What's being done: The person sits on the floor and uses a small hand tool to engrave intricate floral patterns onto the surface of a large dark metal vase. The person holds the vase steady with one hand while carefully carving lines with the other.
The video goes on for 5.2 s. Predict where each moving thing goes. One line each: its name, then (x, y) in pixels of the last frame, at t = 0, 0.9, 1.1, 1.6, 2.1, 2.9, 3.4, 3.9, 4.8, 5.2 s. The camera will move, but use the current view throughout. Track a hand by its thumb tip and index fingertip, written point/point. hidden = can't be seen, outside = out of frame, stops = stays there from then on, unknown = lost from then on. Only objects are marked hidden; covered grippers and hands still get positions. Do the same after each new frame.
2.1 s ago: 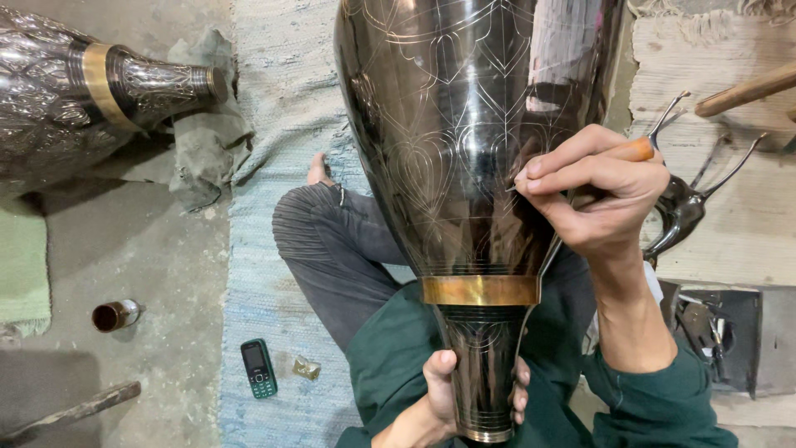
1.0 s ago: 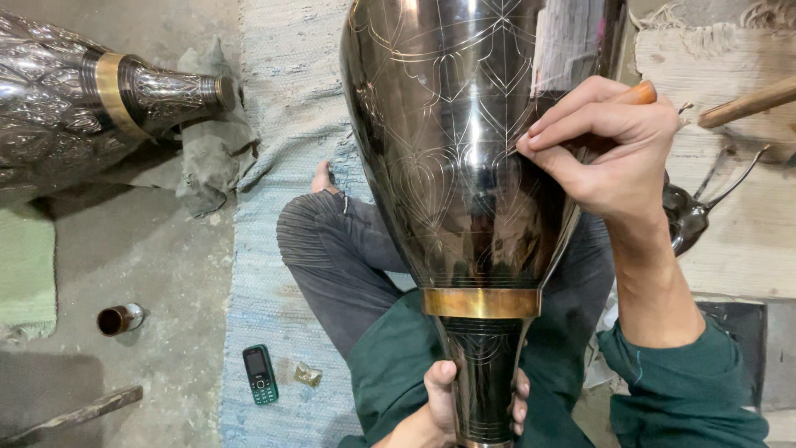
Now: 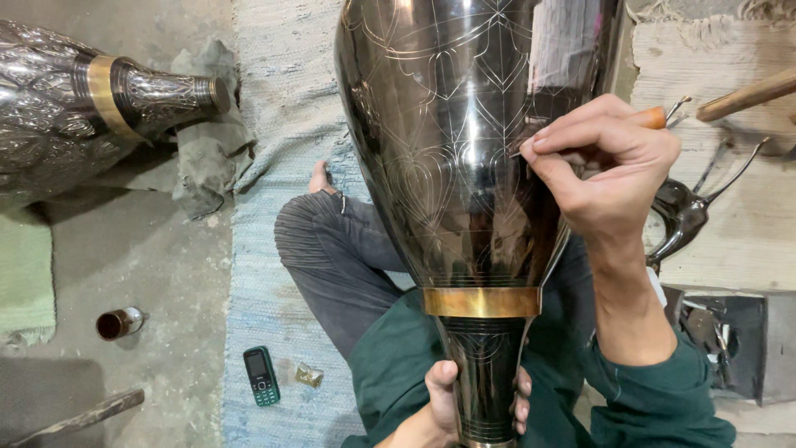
orange-handled engraving tool: (591, 134) (591, 168) (590, 179) (585, 187) (581, 192) (575, 204) (586, 179) (505, 89) (508, 77) (515, 77)
left hand: (447, 359)/(521, 353) (445, 363)/(519, 353) (446, 357)/(511, 371) (446, 358)/(512, 368) (444, 359)/(514, 356) (444, 361)/(515, 365) (443, 360)/(512, 353) (450, 356)/(521, 353) (450, 355)/(516, 351) (451, 355)/(520, 347)
right hand: (531, 141)/(541, 154) (532, 159)/(541, 177) (532, 169)/(541, 184) (526, 176)/(536, 189) (521, 180)/(533, 195) (517, 194)/(528, 204) (536, 180)/(549, 183) (483, 134)/(473, 127) (490, 127)/(482, 123) (496, 127)/(488, 123)

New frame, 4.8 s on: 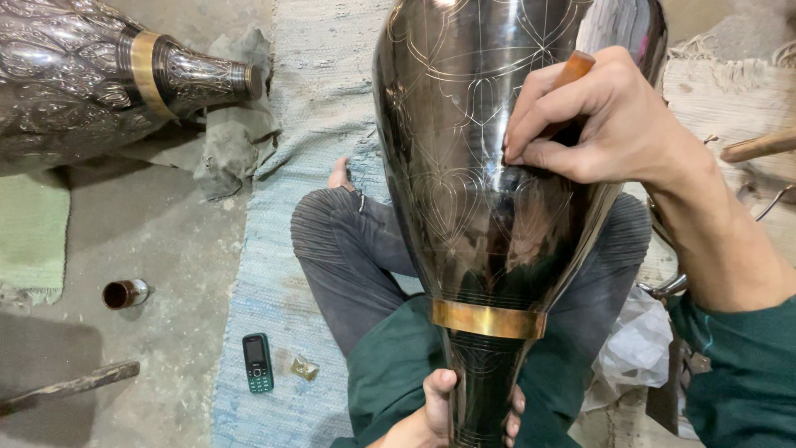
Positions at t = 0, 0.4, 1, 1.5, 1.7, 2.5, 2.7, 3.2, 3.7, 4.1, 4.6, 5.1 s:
large dark metal vase with brass band: (506, 177) (506, 178) (503, 176) (503, 177) (502, 178) (504, 177) (505, 177) (501, 182) (500, 189) (496, 191) stops
orange-handled engraving tool: (545, 107) (552, 107) (557, 107) (569, 113) (571, 114) (592, 124) (595, 127) (644, 160) (618, 217) (616, 218) stops
left hand: (445, 368)/(511, 374) (446, 369)/(515, 369) (444, 367)/(514, 367) (445, 365)/(516, 371) (444, 367)/(515, 370) (444, 367)/(515, 372) (444, 369)/(516, 369) (443, 370)/(516, 381) (442, 371)/(508, 376) (441, 372)/(511, 377) (441, 372)/(509, 381) (440, 373)/(507, 389)
right hand: (520, 152)/(513, 148) (525, 153)/(518, 149) (530, 152)/(522, 147) (535, 150)/(531, 149) (535, 148)/(531, 146) (542, 157)/(544, 155) (542, 159)/(547, 157) (586, 150)/(594, 151) (577, 192)/(596, 192) (578, 195)/(593, 195) (572, 196)/(590, 196) (568, 195)/(581, 199)

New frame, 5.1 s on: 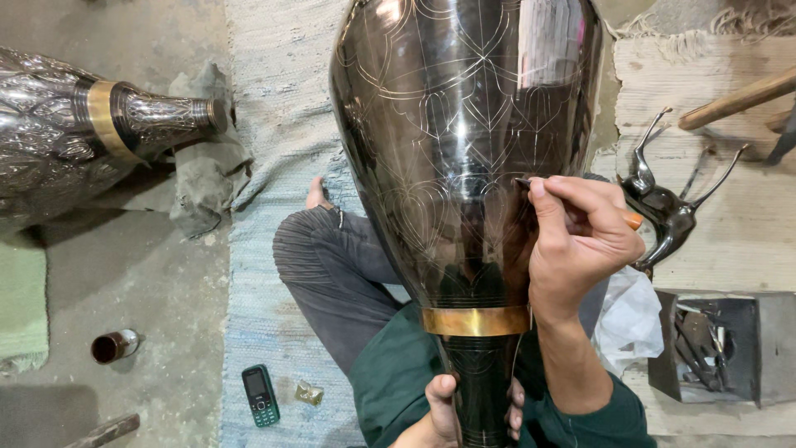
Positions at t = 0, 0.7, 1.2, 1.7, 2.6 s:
right hand: (536, 183)/(549, 185) (530, 180)/(542, 183) (529, 181)/(541, 181) (526, 181)/(538, 181) (518, 181)/(528, 186)

